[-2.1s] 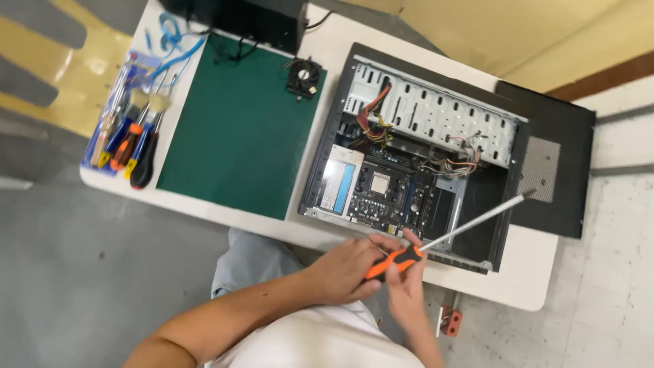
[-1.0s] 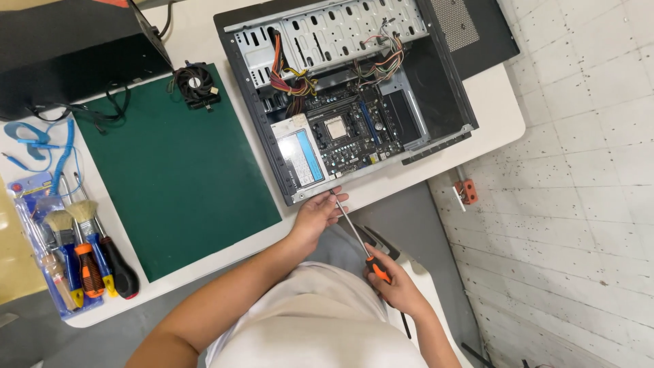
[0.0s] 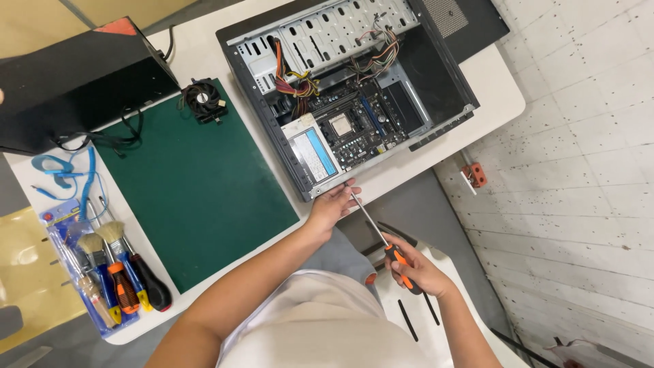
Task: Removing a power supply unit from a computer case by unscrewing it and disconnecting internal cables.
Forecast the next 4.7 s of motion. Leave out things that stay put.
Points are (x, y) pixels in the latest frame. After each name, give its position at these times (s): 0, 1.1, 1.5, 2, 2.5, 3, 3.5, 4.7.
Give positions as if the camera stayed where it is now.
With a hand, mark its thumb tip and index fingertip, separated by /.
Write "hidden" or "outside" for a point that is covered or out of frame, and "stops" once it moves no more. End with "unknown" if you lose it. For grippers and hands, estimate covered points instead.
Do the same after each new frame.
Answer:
long screwdriver with orange and black handle: (386, 244) (387, 242) (388, 236) (386, 238) (270, 245) (161, 247) (163, 262) (156, 264)
left hand: (348, 188)/(351, 180) (348, 186)/(352, 178) (345, 185)/(352, 177) (345, 217)/(350, 206) (277, 239)/(285, 230) (162, 252)/(151, 240) (148, 302)/(113, 301) (117, 345)/(113, 342)
right hand: (392, 267)/(382, 236) (391, 265)/(384, 234) (395, 263)/(397, 236) (391, 264)/(397, 243) (286, 288)/(276, 246) (190, 292)/(172, 277) (162, 284)/(175, 270) (176, 284)/(166, 259)

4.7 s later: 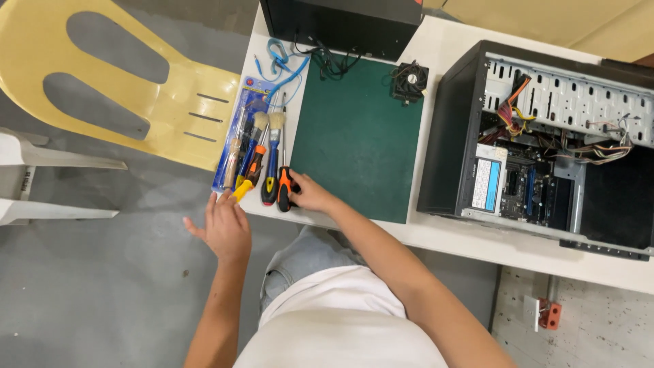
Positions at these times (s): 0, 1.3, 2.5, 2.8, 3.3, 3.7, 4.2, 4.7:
yellow-handled screwdriver: (243, 188) (491, 265) (477, 267) (476, 263) (486, 256) (485, 254) (491, 261) (494, 249)
left hand: (234, 202)/(233, 198) (499, 237)/(509, 205) (498, 237)/(509, 204) (498, 236)/(509, 205) (499, 235)/(509, 205) (501, 234)/(510, 204) (501, 225)/(511, 203) (489, 217)/(511, 198)
right hand: (287, 194)/(290, 171) (491, 277)/(496, 266) (483, 278)/(473, 263) (481, 278)/(475, 264) (482, 274)/(491, 264) (478, 274)/(493, 262) (495, 270)/(474, 264) (494, 264)/(496, 254)

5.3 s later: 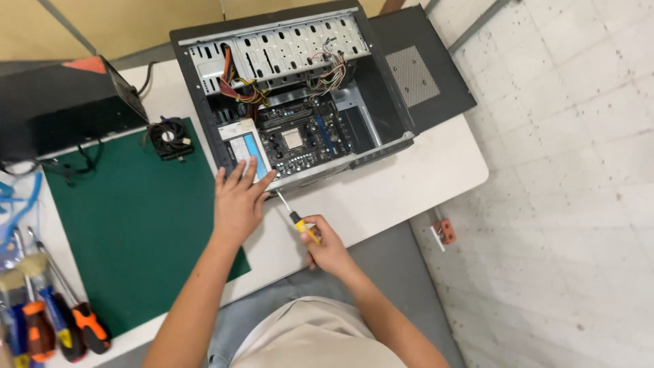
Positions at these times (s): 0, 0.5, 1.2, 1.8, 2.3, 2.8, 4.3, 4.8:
yellow-handled screwdriver: (297, 220) (299, 229) (300, 229) (304, 228) (304, 227) (302, 230) (275, 243) (269, 244)
left hand: (270, 191)/(276, 173) (261, 214)/(232, 203) (283, 194)/(278, 191) (278, 197)/(278, 193) (278, 196)/(281, 191) (279, 196)/(280, 193) (241, 205)/(251, 205) (254, 207)/(254, 205)
right hand: (304, 234)/(303, 221) (293, 245)/(299, 238) (293, 243)/(298, 239) (296, 246)/(303, 241) (299, 245)/(303, 241) (299, 254)/(302, 242) (280, 264)/(279, 255) (268, 265)/(269, 256)

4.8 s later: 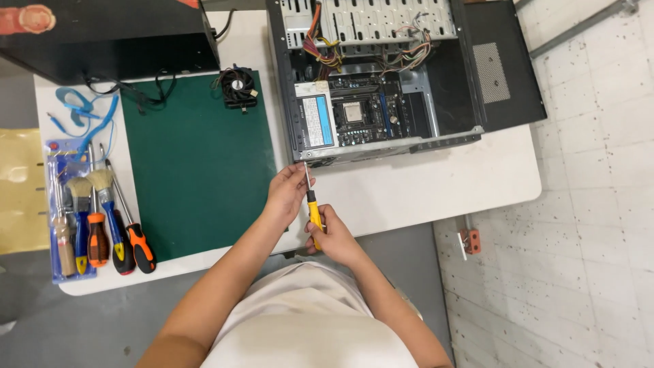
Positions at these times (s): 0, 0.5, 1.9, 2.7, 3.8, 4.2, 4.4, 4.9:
left hand: (304, 166)/(303, 165) (304, 167)/(305, 165) (120, 92)/(126, 86) (277, 164)/(271, 135) (316, 181)/(313, 148) (303, 172)/(289, 135) (307, 172)/(306, 171) (315, 177)/(311, 177)
right hand: (309, 224)/(310, 216) (310, 225)/(309, 217) (306, 220)/(305, 217) (317, 207)/(306, 197) (309, 208)/(315, 185) (318, 221)/(325, 195) (326, 216)/(321, 196) (331, 212)/(313, 215)

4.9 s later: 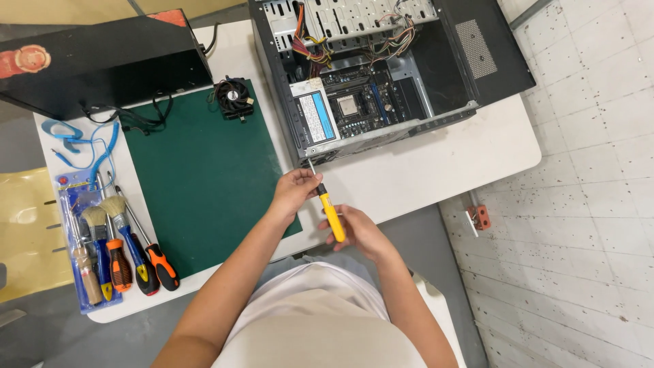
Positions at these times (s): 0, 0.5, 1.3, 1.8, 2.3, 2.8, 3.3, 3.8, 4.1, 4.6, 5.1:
left hand: (320, 174)/(316, 175) (296, 166)/(306, 167) (303, 167)/(306, 162) (311, 166)/(308, 163) (310, 165)/(308, 161) (309, 165)/(309, 162) (304, 170)/(309, 162) (307, 173)/(307, 167) (309, 171)/(308, 166) (310, 165)/(307, 165) (308, 159)/(307, 164)
right hand: (342, 205)/(324, 211) (319, 213)/(318, 213) (324, 219)/(331, 216) (326, 219)/(331, 215) (336, 220)/(329, 213) (332, 214)/(315, 217) (324, 215)/(331, 212) (317, 228)/(320, 214) (327, 214)/(326, 211) (333, 224)/(337, 213) (339, 227)/(343, 217)

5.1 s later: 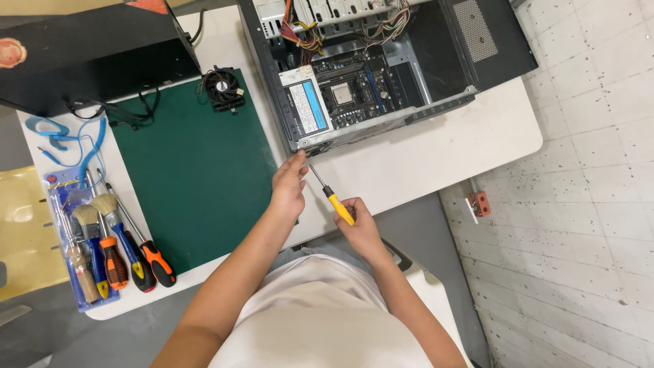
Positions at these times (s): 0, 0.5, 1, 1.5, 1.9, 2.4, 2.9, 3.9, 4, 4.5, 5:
yellow-handled screwdriver: (332, 197) (331, 197) (321, 199) (312, 201) (323, 197) (322, 195) (329, 190) stops
left hand: (303, 149)/(302, 155) (295, 160)/(294, 166) (163, 149)/(156, 150) (112, 117)/(112, 115) (106, 125)/(104, 118) (289, 185)/(261, 157) (317, 172)/(275, 150) (309, 170)/(277, 151) (309, 170)/(277, 151) (306, 171)/(285, 169) (325, 170)/(318, 163)
right hand: (336, 219)/(340, 208) (335, 216)/(339, 206) (327, 218)/(329, 208) (317, 217)/(321, 210) (328, 212)/(329, 211) (328, 207)/(331, 203) (332, 203)/(334, 199) stops

